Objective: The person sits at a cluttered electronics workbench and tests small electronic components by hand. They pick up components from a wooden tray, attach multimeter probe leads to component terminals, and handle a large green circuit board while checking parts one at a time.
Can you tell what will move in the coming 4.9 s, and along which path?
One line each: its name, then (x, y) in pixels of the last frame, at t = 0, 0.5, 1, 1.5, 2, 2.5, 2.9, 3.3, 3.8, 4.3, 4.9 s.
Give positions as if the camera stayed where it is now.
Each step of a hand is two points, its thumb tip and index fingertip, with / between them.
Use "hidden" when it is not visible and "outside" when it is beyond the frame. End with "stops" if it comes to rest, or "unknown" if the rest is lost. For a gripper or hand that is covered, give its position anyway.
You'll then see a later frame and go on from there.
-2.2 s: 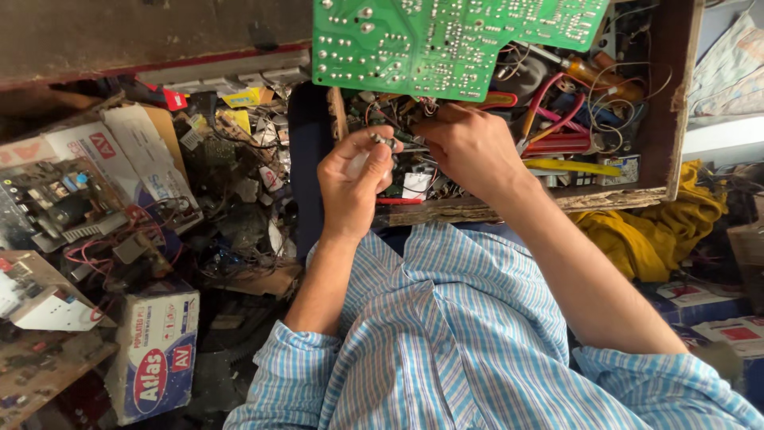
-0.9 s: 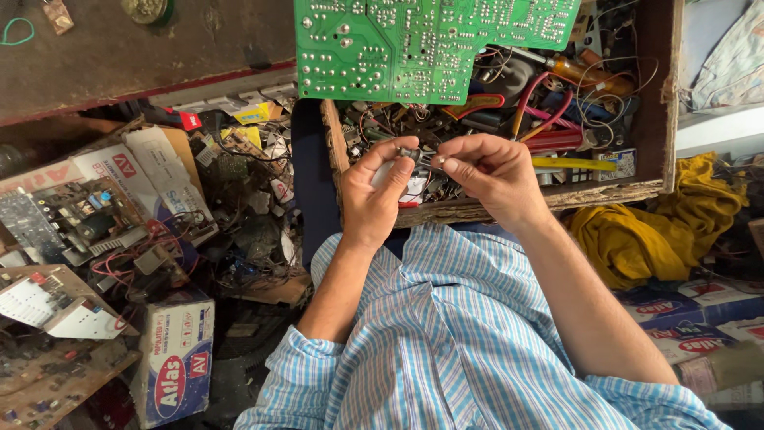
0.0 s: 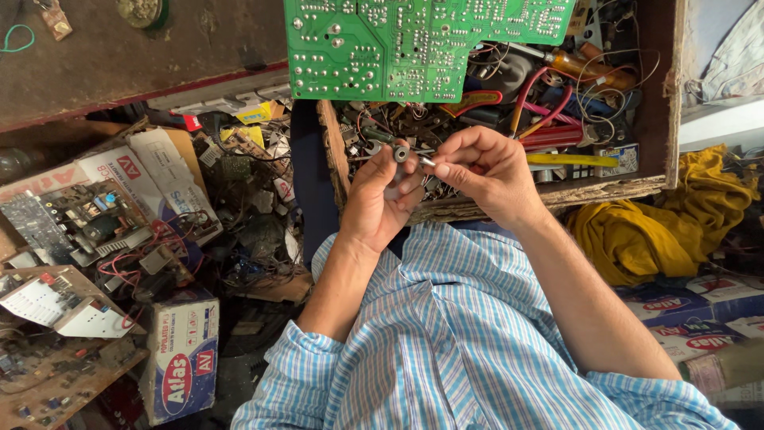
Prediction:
white solder spool: (393, 179) (386, 161) (392, 161) (388, 158) (390, 154) (376, 150) (363, 145) (364, 138) (375, 134) (385, 134) (393, 135)
small dark metal socket component: (401, 153) (409, 142) (417, 146) (415, 146) (415, 141) (401, 133) (385, 124) (388, 118) (402, 115) (411, 117) (417, 119)
small red plug with metal pin: (429, 161) (426, 147) (430, 149) hidden hidden hidden (430, 126) (434, 116) (437, 120) (430, 123) (428, 123)
left hand: (383, 150)/(403, 150) (410, 145)/(416, 137) (419, 155)/(422, 142) (414, 153)/(419, 143) (415, 148)/(419, 138) (396, 135)/(405, 129) (381, 130)/(389, 121) (384, 125)/(391, 115) (401, 122)/(402, 109) (410, 125)/(411, 111) (417, 125)/(420, 114)
right hand: (443, 167)/(444, 152) (439, 152)/(443, 142) (438, 153)/(439, 140) (431, 154)/(428, 144) (425, 144)/(424, 139) (413, 140)/(410, 132) (432, 131)/(427, 110) (439, 120)/(428, 101) (437, 128)/(440, 109) (434, 128)/(435, 114) (432, 130)/(433, 117)

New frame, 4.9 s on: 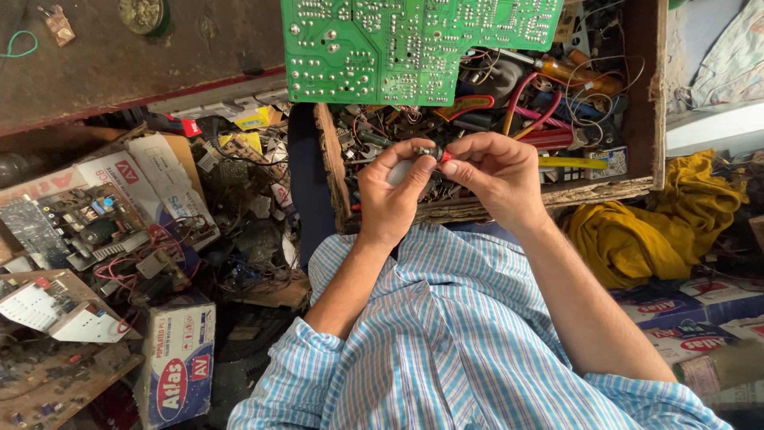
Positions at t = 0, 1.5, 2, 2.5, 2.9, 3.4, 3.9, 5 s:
left hand: (432, 159)/(434, 145) (453, 143)/(452, 131) (434, 140)/(436, 127) (437, 146)/(438, 132) (434, 143)/(435, 127) (435, 151)/(437, 138) (437, 138)/(438, 128) (443, 134)/(441, 125)
right hand: (450, 165)/(451, 148) (457, 138)/(450, 154) (445, 148)/(449, 142) (445, 142)/(443, 146) (443, 146)/(443, 133) (443, 155)/(449, 140) (437, 142)/(442, 127) (443, 128)/(440, 135)

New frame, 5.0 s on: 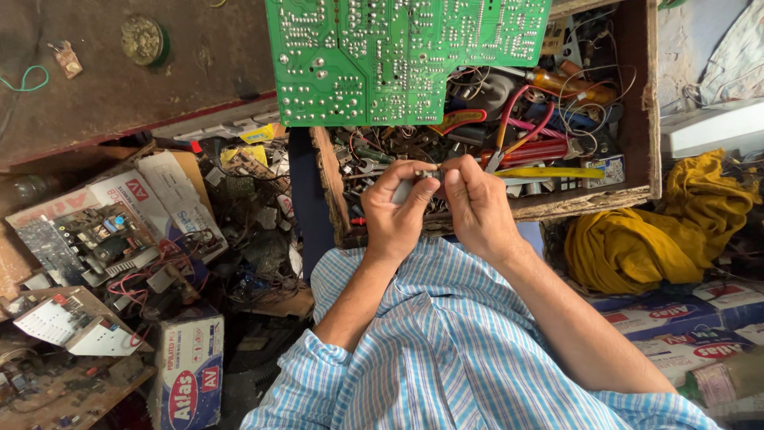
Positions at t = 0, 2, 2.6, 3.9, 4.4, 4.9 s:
white solder spool: (402, 191) (196, 50) (208, 50) stops
small dark metal socket component: (430, 174) (450, 170) (413, 186) hidden hidden hidden
left hand: (441, 171)/(439, 162) (197, 31)/outside (409, 197)/(411, 169) (346, 124)/(341, 119) (345, 123)/(340, 118) (355, 125)/(349, 119)
right hand: (442, 163)/(439, 169) (451, 142)/(432, 172) (420, 199)/(417, 195) unknown

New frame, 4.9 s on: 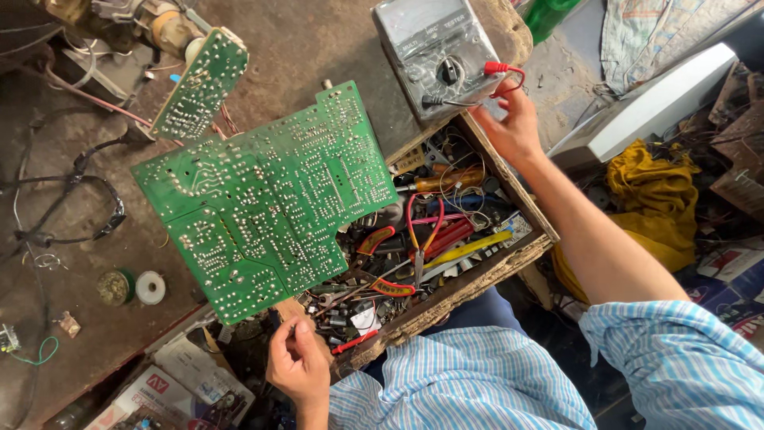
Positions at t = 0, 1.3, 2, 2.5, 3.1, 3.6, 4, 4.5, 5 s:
small dark metal socket component: hidden hidden hidden hidden hidden hidden (377, 310) (377, 311) (386, 325)
multimeter probe with red lead: hidden (614, 282) (413, 276) (527, 387) (437, 335) (513, 283) (489, 292) (460, 312) (410, 329)
multimeter probe with black lead: hidden hidden (555, 319) (438, 262) (475, 337) (555, 302) (528, 311) (501, 329) (448, 341)
left hand: (299, 315)/(293, 311) (421, 401)/(423, 394) (481, 429)/(488, 419) outside outside/(469, 416) (367, 325)/(377, 304) (371, 318)/(376, 290) (366, 319)/(379, 293) (368, 327)/(394, 305)
right hand: (471, 104)/(483, 81) (708, 256)/(699, 252) (542, 369)/(538, 358) (487, 282)/(454, 274) (445, 374)/(435, 339) (516, 298)/(489, 288) (491, 307)/(474, 289) (466, 328)/(454, 321) (414, 344)/(420, 334)

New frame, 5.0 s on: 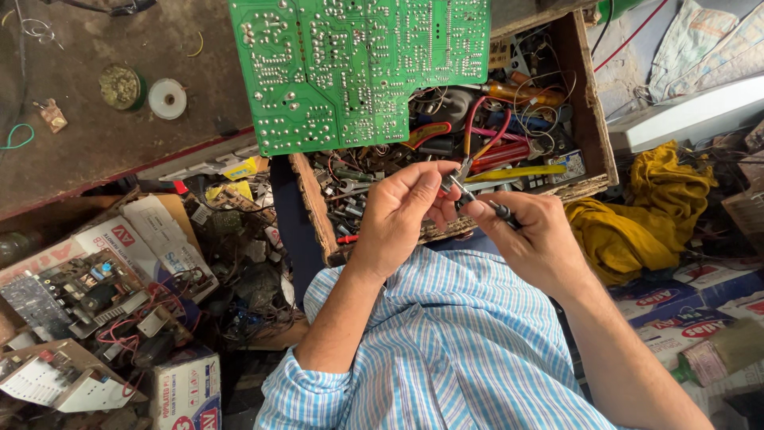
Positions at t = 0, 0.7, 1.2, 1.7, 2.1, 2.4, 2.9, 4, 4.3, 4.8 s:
small dark metal socket component: (448, 182) (447, 184) (462, 187) (473, 178) (482, 171) (477, 167) (483, 170) (480, 182) (490, 183) (486, 183)
multimeter probe with red lead: (466, 196) (464, 205) (471, 210) (507, 222) (488, 200) (530, 172) (522, 169) (500, 193) (503, 189) (540, 162)
multimeter probe with black lead: (505, 215) (497, 183) (484, 195) (568, 141) (498, 226) (518, 197) (498, 187) (502, 217) (501, 214) (497, 214)
left hand: (433, 174)/(458, 167) (445, 182)/(457, 178) (454, 186)/(469, 184) (491, 190)/(506, 193) (476, 172)/(488, 166) (469, 170)/(483, 159) (482, 183)/(488, 163) (475, 185)/(482, 175) (482, 189)/(488, 179) (480, 193)/(489, 183)
right hand: (470, 208)/(470, 207) (501, 193)/(494, 178) (483, 199)/(475, 188) (557, 166)/(541, 167) (502, 234)/(495, 227) (519, 209)/(518, 204) (506, 199)/(507, 196) (512, 193)/(511, 186) (499, 187)/(501, 186) (533, 168)/(537, 164)

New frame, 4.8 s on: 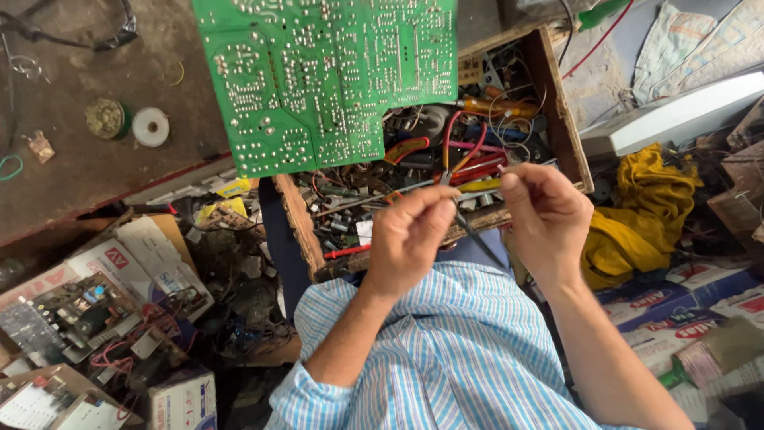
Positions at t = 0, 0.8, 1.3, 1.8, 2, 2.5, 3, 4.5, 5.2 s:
small dark metal socket component: (454, 197) (448, 197) (449, 197) (438, 191) (415, 179) (423, 183) (428, 181) (437, 202) (440, 201)
small red plug with metal pin: hidden hidden hidden hidden hidden (428, 194) hidden (428, 215) (433, 216)
multimeter probe with red lead: (507, 173) (468, 202) (468, 207) (457, 212) (474, 197) (488, 177) (473, 167) (457, 184) (458, 183)
multimeter probe with black lead: (467, 227) hidden hidden hidden (489, 226) (489, 207) (476, 198) (465, 212) (466, 210)
left hand: (448, 207)/(458, 196) (442, 199)/(448, 186) (445, 202)/(452, 190) (434, 195)/(442, 171) (413, 185)/(426, 169) (415, 187)/(431, 168) (419, 190)/(438, 177) (424, 199)/(437, 189) (431, 199)/(443, 193)
right hand: (501, 179)/(505, 175) (461, 215)/(461, 200) (464, 221)/(463, 207) (466, 251)/(462, 235) (479, 237)/(475, 222) (482, 216)/(483, 200) (466, 206)/(468, 190) (450, 214)/(451, 202) (448, 213)/(450, 203)

